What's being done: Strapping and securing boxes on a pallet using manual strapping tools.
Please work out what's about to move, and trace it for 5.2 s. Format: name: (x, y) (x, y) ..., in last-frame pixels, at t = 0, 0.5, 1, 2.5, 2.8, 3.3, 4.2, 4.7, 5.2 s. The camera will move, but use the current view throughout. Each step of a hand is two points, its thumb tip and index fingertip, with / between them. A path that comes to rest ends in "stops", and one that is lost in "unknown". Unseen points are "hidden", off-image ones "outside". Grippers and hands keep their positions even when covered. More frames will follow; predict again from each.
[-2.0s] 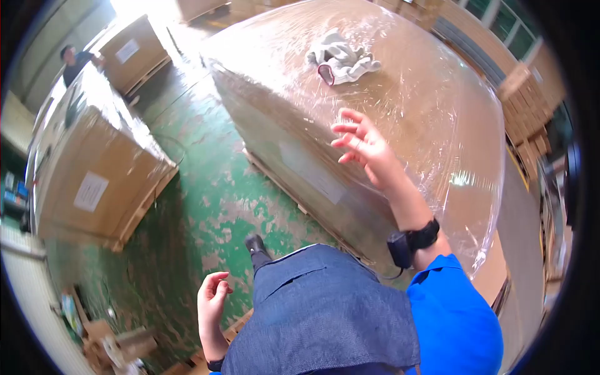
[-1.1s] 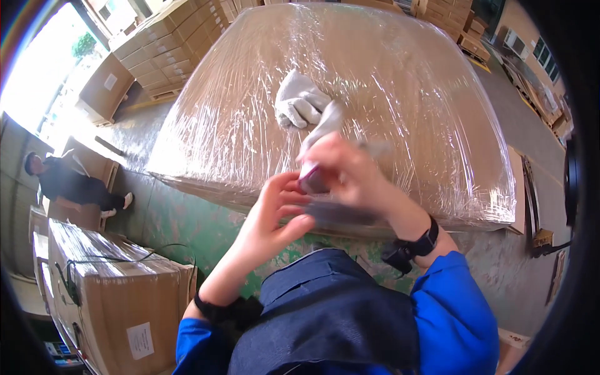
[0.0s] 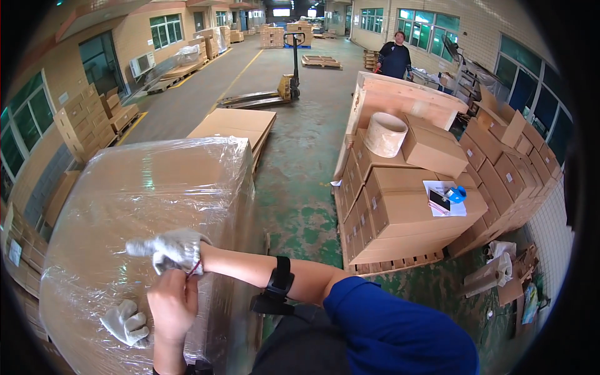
white knit work glove: (126, 323) (126, 323) (135, 314) outside outside hidden hidden hidden hidden
left hand: (193, 280)/(187, 285) (154, 278)/(142, 268) (128, 320)/(105, 313) unknown
right hand: (143, 262)/(152, 267) (137, 312)/(123, 302) (168, 323)/(160, 321) outside outside outside unknown

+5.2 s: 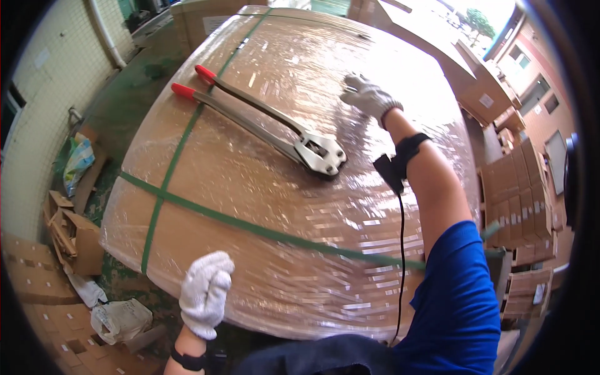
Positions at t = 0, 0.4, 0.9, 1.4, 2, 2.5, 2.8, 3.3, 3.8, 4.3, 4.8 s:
small metal strap seal: hidden hidden (404, 126) (427, 282) (415, 297) (435, 304) (416, 263) (387, 240) (382, 251) (378, 248) (394, 258)
left hand: (226, 275)/(228, 268) (227, 273)/(227, 265) (224, 258)/(228, 249) (377, 303)/(390, 269) (406, 261)/(403, 235) (397, 252)/(392, 244) (372, 250)/(367, 240) (375, 254)/(372, 242) (378, 258)/(372, 247) (382, 266)/(379, 252) (378, 259)/(370, 250)
right hand: (344, 94)/(350, 79) (347, 97)/(348, 89) (405, 129)/(400, 123) (426, 295)/(430, 281) (424, 307)/(420, 300) (437, 310)/(440, 302) (425, 274)/(419, 267) (388, 239)/(385, 241) (390, 252)/(386, 247) (386, 258)/(379, 245) (383, 118)/(381, 111)

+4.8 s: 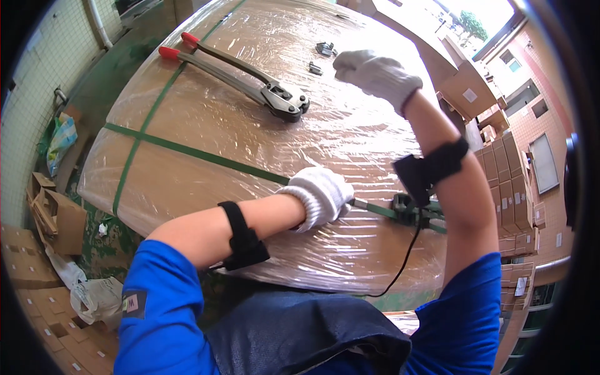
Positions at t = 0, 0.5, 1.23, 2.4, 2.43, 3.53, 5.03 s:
small metal strap seal: hidden (308, 75) (359, 102) (338, 172) (338, 176) (348, 199) (351, 200)
left hand: (344, 209)/(336, 201) (339, 215)/(329, 207) (333, 208)/(326, 197) (326, 203)/(327, 194) (326, 204)/(327, 194) (320, 201)/(338, 189) (318, 200)/(338, 196)
right hand: (342, 70)/(343, 67) (319, 76)/(317, 72) (358, 98)/(359, 92) (345, 179)/(343, 178) (346, 183)/(344, 181) (363, 212)/(356, 188) (353, 210)/(353, 197)

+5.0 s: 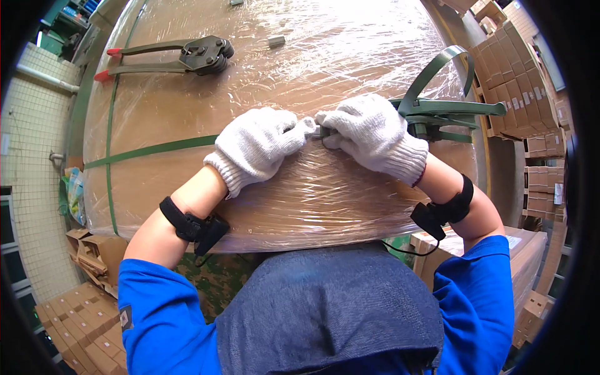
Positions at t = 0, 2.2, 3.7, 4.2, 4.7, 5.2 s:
red-handled strap crimper: (173, 57) (271, 73) (299, 160) (282, 372) (311, 182) (310, 153)
left hand: (286, 142)/(307, 128) (185, 301)/(178, 291) unknown

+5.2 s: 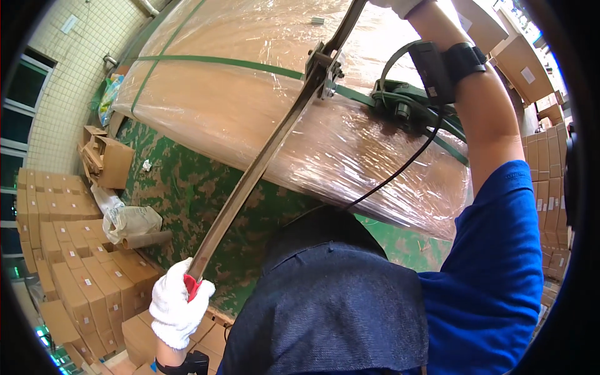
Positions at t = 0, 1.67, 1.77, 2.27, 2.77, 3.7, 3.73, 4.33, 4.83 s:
red-handled strap crimper: (305, 98) (301, 102) (309, 104) (296, 98) (303, 90) (292, 66) stops
green strap tensioner: (411, 106) (411, 106) (411, 106) (411, 106) (411, 106) (416, 112) (423, 112) (464, 122) (460, 133)
left hand: (207, 286)/(184, 260) (139, 275)/(115, 243) (211, 267)/(186, 241) (255, 252)/(250, 226) (269, 199)/(263, 174) (349, 267)/(359, 233) (366, 254)/(381, 211) (444, 135)/(445, 108) (453, 154)/(450, 129)
right hand: outside outside outside (249, 87)/(247, 72) (405, 85)/(402, 35) (482, 123)/(479, 106) (481, 123)/(478, 104) (475, 145)/(461, 126) (455, 153)/(454, 139)

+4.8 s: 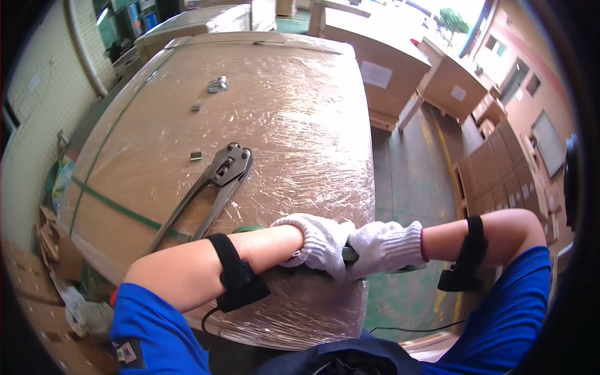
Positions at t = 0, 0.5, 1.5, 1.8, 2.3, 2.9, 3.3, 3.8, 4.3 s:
green strap tensioner: (349, 253) (344, 236) (364, 298) (317, 294) outside (264, 202) (281, 225) (289, 238) (289, 238)
green plastic strap: (246, 229) (393, 271) (236, 294) (269, 340) outside outside outside outside outside
left hand: (341, 278)/(344, 243) (339, 249)/(328, 209) (278, 356)/(289, 344) (319, 370)/outside outside unknown
right hand: (341, 279)/(350, 252) (338, 242)/(335, 218) (396, 300)/(382, 255) (381, 285)/(347, 241) (354, 344)/(300, 334) (252, 245)/(223, 232) (271, 229)/(262, 219) (370, 344)/(347, 351) (423, 341)/(406, 355)

